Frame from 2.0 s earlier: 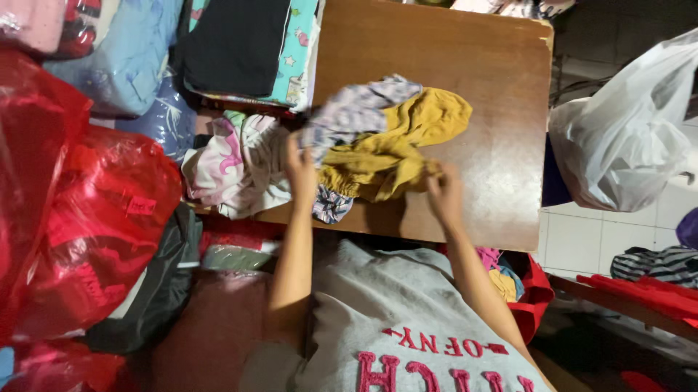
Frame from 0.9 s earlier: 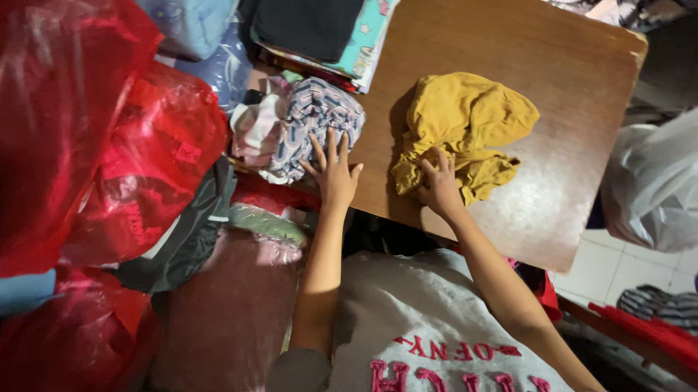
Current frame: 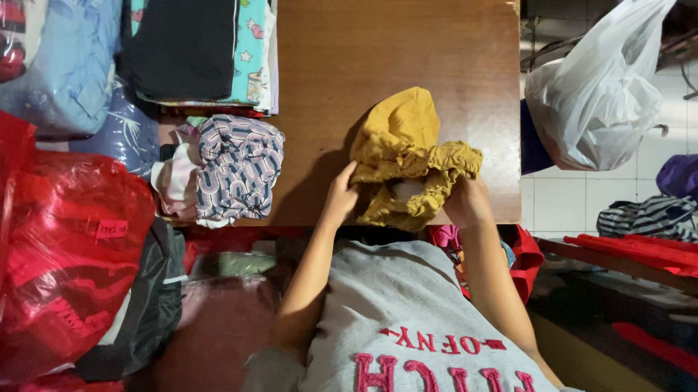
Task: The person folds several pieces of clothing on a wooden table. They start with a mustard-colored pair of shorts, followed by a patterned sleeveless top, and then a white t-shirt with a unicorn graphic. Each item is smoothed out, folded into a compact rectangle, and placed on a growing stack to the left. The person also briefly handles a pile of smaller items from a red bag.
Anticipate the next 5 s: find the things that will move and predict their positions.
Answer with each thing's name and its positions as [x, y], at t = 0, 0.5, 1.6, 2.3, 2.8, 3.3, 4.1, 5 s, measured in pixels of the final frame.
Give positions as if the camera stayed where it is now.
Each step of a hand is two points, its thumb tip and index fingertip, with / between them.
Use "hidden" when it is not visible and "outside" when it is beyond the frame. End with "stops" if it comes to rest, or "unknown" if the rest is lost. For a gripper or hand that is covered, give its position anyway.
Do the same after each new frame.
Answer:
mustard yellow shorts: [409, 158] [404, 157] [412, 164] [395, 161] [398, 160] [424, 93] [393, 114] [392, 115]
left hand: [360, 181]/[358, 155] [356, 187]/[353, 148] [370, 155]/[387, 157] [349, 154]/[347, 147] [338, 159]/[343, 145] [300, 31]/[314, 6] [334, 196]/[326, 164] [325, 196]/[314, 167]
right hand: [458, 162]/[446, 151] [417, 175]/[439, 148] [416, 181]/[420, 168] [423, 176]/[430, 165] [450, 154]/[443, 141] [572, 72]/[592, 31] [443, 213]/[441, 181] [383, 205]/[376, 176]

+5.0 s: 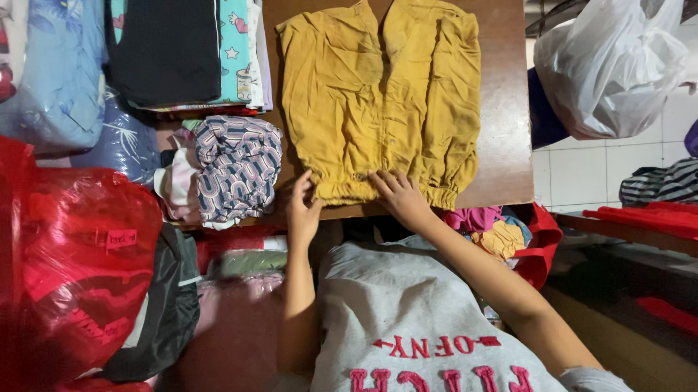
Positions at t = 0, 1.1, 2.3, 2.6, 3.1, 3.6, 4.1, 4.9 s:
mustard yellow shorts: [382, 109] [396, 130] [561, 112] [642, 72] [679, 104] [478, 100] [473, 115] [421, 108]
left hand: [322, 198]/[308, 170] [379, 133]/[377, 110] outside outside outside [394, 30]/[402, 29] [396, 96]/[384, 81] [390, 134]/[364, 101]
right hand: [381, 202]/[371, 173] [444, 129]/[439, 107] outside outside outside [450, 198]/[461, 190] [405, 192]/[415, 178] [427, 154]/[437, 131]

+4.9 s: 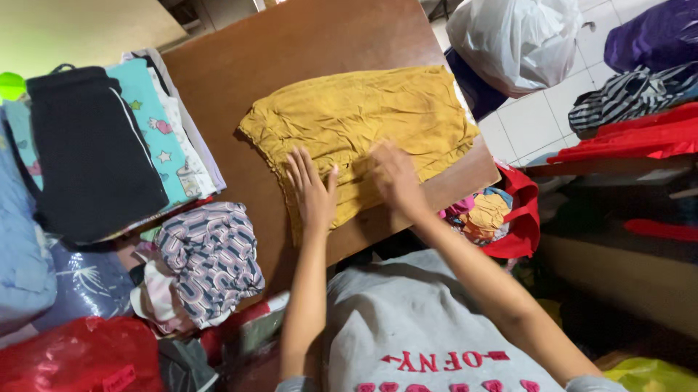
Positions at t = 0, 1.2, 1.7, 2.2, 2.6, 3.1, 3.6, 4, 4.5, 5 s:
mustard yellow shorts: [354, 136] [367, 152] [364, 145] [360, 152] [359, 145] [358, 149] [361, 146] [362, 143] [362, 141] [357, 154]
left hand: [336, 169]/[299, 149] [297, 205]/[294, 191] [317, 251]/[297, 248] [292, 226]/[284, 217] [292, 221]/[278, 206] [283, 221]/[277, 202] [304, 197]/[287, 192] [295, 215]/[282, 199] [306, 214]/[293, 216] [321, 197]/[304, 178]
right hand: [377, 174]/[377, 152] [430, 147]/[431, 120] [386, 179]/[380, 153] [376, 209]/[357, 185] [381, 192]/[361, 182] [384, 198]/[367, 188] [386, 200]/[369, 190] [389, 204]/[370, 192] [382, 219]/[369, 196] [380, 192]/[372, 172]

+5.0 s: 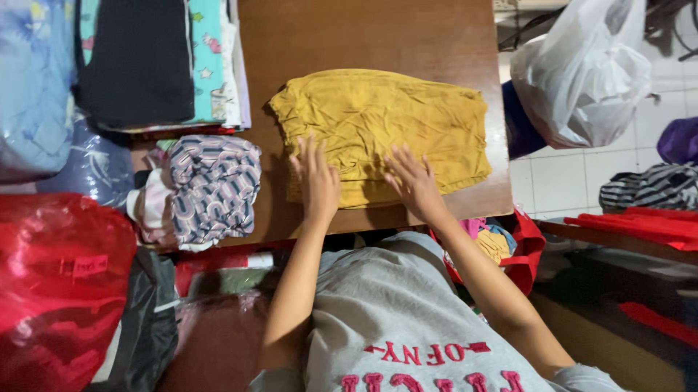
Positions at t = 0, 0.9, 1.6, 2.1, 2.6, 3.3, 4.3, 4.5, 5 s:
mustard yellow shorts: [380, 136] [398, 140] [388, 141] [380, 132] [371, 137] [330, 135] [340, 138] stops
left hand: [331, 166]/[323, 141] [342, 133]/[322, 110] [336, 127]/[316, 99] [356, 162]/[341, 136] [302, 162]/[304, 146] [314, 156]/[298, 127] [347, 161]/[312, 133] [341, 160]/[311, 135] [320, 169]/[276, 159]
right hand: [388, 180]/[387, 159] [452, 135]/[471, 108] [468, 113]/[493, 88] [455, 134]/[476, 142] [433, 123]/[439, 100] [353, 154]/[358, 124] [343, 112]/[343, 80] [338, 134]/[340, 98] [380, 185]/[397, 150]

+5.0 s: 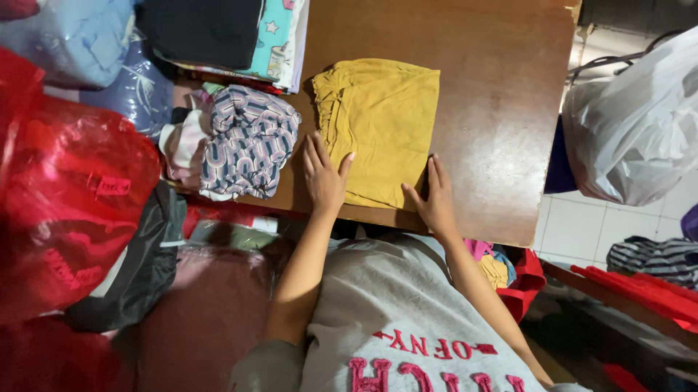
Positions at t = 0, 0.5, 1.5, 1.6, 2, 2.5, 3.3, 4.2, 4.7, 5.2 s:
mustard yellow shorts: [377, 131] [381, 136] outside outside outside outside outside stops
navy and pink patterned sleeveless top: [249, 142] [249, 142] [249, 142] [249, 142] [249, 142] [249, 142] [249, 142] [246, 122] [288, 120] [366, 130]
left hand: [352, 155]/[313, 133] [351, 169]/[326, 156] outside outside outside outside outside [210, 140]/[169, 111] [238, 171]/[233, 163] [293, 133]/[294, 125]
right hand: [405, 185]/[431, 157] [412, 170]/[408, 164] outside outside [247, 23]/[262, 7] outside outside [221, 138]/[201, 93] [274, 115]/[271, 94] [395, 145]/[416, 114]

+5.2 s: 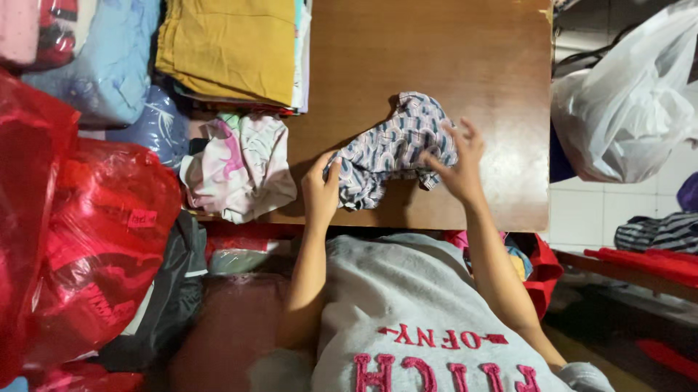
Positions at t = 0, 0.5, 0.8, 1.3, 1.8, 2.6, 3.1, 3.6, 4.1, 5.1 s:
navy and pink patterned sleeveless top: [393, 147] [414, 167] [454, 176] [432, 137] [415, 138] [419, 155] [416, 149] [409, 133] [464, 18] [418, 121]
left hand: [338, 158]/[336, 151] [337, 187]/[331, 173] [341, 170]/[333, 144] [371, 171]/[365, 153] [419, 195]/[415, 184] [401, 191]/[384, 165] [299, 140]/[306, 140] [232, 85]/[236, 91] [165, 58]/outside [359, 156]/[352, 132]
right hand: [425, 158]/[444, 128] [498, 151]/[499, 140] [599, 137]/[598, 133] [466, 183]/[478, 161] [445, 207]/[452, 187] [530, 169]/[517, 164] [582, 172]/[584, 169] [600, 144]/[599, 134] outside [476, 172]/[480, 151]

